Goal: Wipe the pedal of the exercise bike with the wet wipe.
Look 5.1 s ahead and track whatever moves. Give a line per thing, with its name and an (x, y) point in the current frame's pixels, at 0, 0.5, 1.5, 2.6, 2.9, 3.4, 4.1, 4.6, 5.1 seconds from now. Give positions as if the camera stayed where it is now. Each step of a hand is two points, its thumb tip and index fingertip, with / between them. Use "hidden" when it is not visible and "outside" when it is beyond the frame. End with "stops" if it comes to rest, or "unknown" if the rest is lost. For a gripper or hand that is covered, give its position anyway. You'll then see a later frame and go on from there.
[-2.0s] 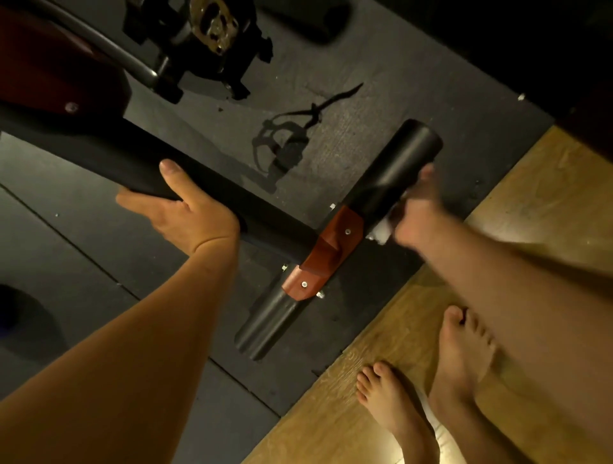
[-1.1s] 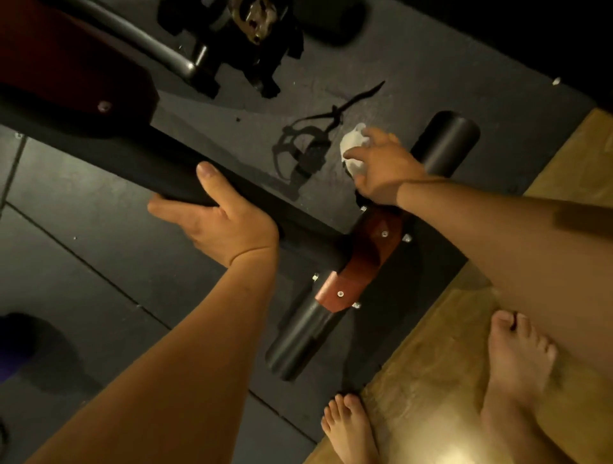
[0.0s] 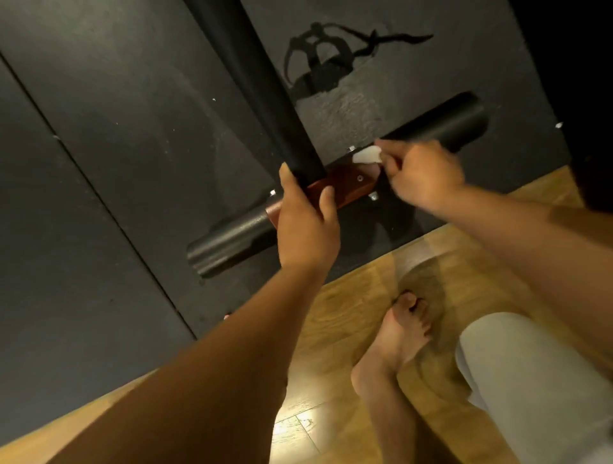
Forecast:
white wet wipe: (368, 156) (397, 140) (467, 76) (234, 318) (227, 257) (191, 256) (200, 264) (267, 230) (200, 259)
left hand: (331, 185)/(290, 151) (264, 265)/(253, 211) (255, 274)/(247, 223) (225, 301)/(234, 299) (211, 271)/(206, 268) (195, 290)/(192, 287) (193, 282)/(192, 279) (202, 295)/(205, 288) (177, 323)/(179, 316)
right hand: (384, 152)/(378, 136) (408, 145)/(418, 133) (469, 82)/(471, 81) (239, 299)/(228, 298) (230, 228)/(242, 240) (190, 271)/(195, 236) (225, 275)/(202, 239) (288, 241)/(254, 203) (206, 275)/(210, 266)

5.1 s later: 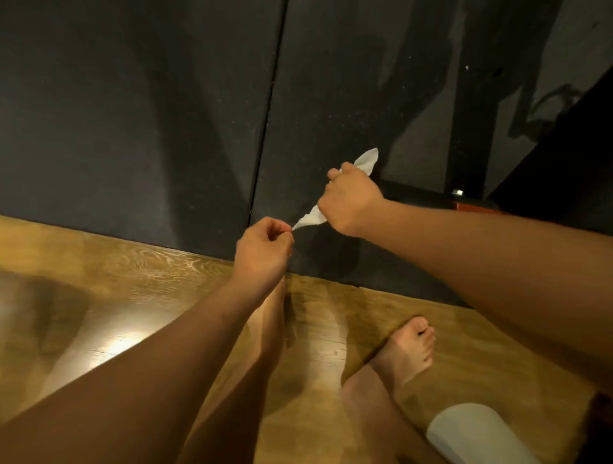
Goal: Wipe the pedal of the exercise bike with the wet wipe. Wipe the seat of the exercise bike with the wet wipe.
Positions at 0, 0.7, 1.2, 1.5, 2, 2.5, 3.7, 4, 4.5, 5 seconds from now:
white wet wipe: (335, 191) (427, 224) (478, 237) (575, 108) (535, 289) hidden hidden hidden hidden hidden
left hand: (287, 234)/(294, 230) (375, 253)/(380, 212) (383, 254)/(387, 217) (389, 240)/(393, 204) (351, 266)/(342, 229) unknown
right hand: (333, 210)/(333, 203) (441, 245)/(449, 191) (510, 255)/(488, 209) (610, 125)/outside (575, 276)/(536, 248) unknown

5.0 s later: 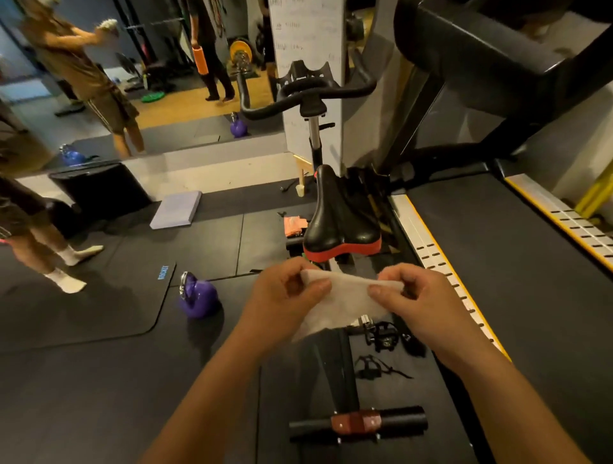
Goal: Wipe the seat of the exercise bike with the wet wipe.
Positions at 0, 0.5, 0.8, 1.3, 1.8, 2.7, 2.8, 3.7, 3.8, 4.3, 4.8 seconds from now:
white wet wipe: (343, 299) (358, 284) (330, 232) (310, 174) (311, 182) (335, 220) (335, 220) (322, 166) (312, 162) (330, 174) (340, 223)
left hand: (328, 284)/(326, 282) (328, 263)/(327, 285) (317, 223)/(313, 220) (289, 183)/(292, 186) (302, 193)/(307, 194) (322, 169)/(319, 166) (321, 168)/(317, 164) (296, 173)/(304, 168) (296, 170)/(302, 165) (315, 151)/(322, 147) (337, 170)/(350, 174)
right hand: (370, 285)/(371, 289) (378, 248)/(378, 255) (342, 195)/(357, 172) (312, 184)/(333, 161) (316, 190)/(335, 163) (326, 158)/(333, 154) (345, 147)/(349, 141) (318, 186)/(336, 178) (316, 175)/(329, 173) (314, 193)/(340, 190) (331, 213)/(360, 212)

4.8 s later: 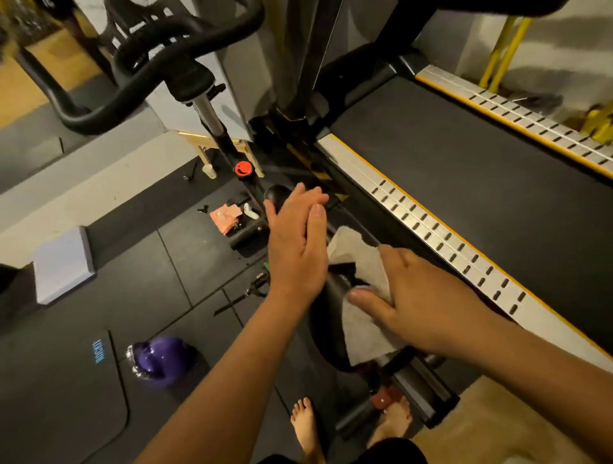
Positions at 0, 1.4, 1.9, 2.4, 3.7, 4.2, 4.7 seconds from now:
white wet wipe: (362, 292) hidden hidden (388, 386) (392, 353) (410, 367) (427, 379)
left hand: (314, 205)/(331, 197) (337, 188)/(347, 186) (354, 184)/(363, 194) (360, 197)/(361, 227) (336, 305)/(332, 264) (384, 320)/(361, 265) (379, 319)/(362, 265)

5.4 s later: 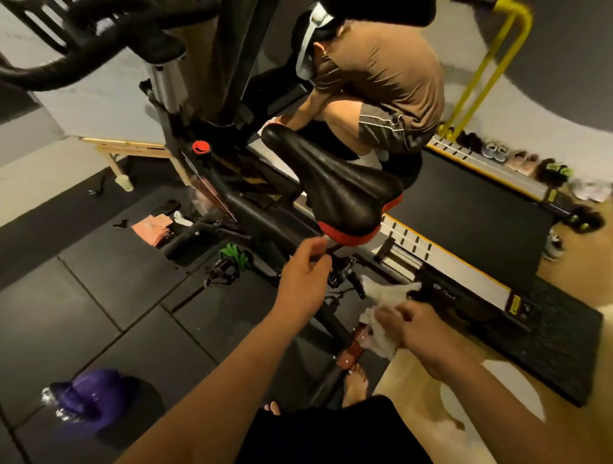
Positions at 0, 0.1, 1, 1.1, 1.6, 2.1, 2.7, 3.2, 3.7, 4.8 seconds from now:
white wet wipe: (383, 308) (372, 289) (263, 276) (269, 284) (272, 308) (267, 286) (241, 276) (248, 241) (251, 239) hidden
left hand: (330, 255)/(333, 240) (346, 277)/(351, 281) (221, 258)/(235, 268) (221, 252)/(240, 262) (248, 274)/(246, 261) (241, 271)/(249, 256) (232, 288)/(219, 289) (225, 212)/(222, 208) (232, 235)/(243, 246) unknown
right hand: (373, 314)/(373, 318) (352, 309)/(356, 300) (293, 253)/(283, 253) (296, 254)/(286, 251) (274, 278)/(270, 285) (282, 261)/(299, 216) (250, 261)/(240, 261) (266, 188)/(256, 191) (253, 224)/(255, 221) (313, 179)/(313, 139)

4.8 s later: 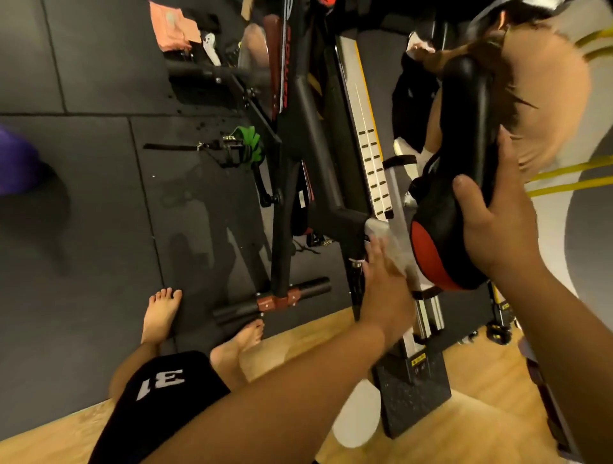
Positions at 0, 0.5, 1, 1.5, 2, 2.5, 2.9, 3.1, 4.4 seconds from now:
white wet wipe: hidden hidden (381, 248) (366, 228) (308, 206) (340, 227) (342, 207) (364, 209) (346, 198)
right hand: (463, 175)/(505, 128) (464, 174)/(505, 129) (465, 173)/(509, 126) (460, 183)/(489, 135) (421, 148)/(450, 94) (427, 148)/(446, 105) (434, 150)/(443, 115) (434, 151)/(443, 115) (448, 134)/(493, 104)

